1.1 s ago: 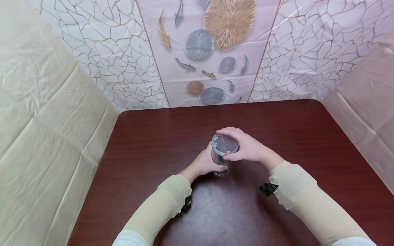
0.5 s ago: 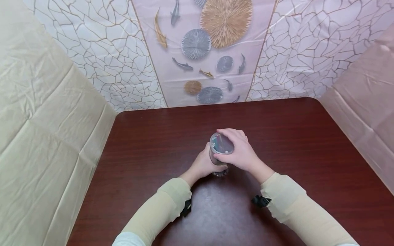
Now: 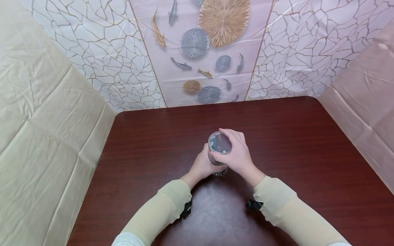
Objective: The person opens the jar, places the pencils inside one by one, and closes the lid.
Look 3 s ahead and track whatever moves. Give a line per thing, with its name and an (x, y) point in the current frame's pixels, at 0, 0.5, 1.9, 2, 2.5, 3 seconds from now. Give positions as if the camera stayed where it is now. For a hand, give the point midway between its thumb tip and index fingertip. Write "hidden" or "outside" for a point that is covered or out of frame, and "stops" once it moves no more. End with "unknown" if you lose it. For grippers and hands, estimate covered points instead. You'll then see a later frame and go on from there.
right hand: (218, 141) (221, 141) (224, 146) (225, 147) (225, 154) (224, 158)

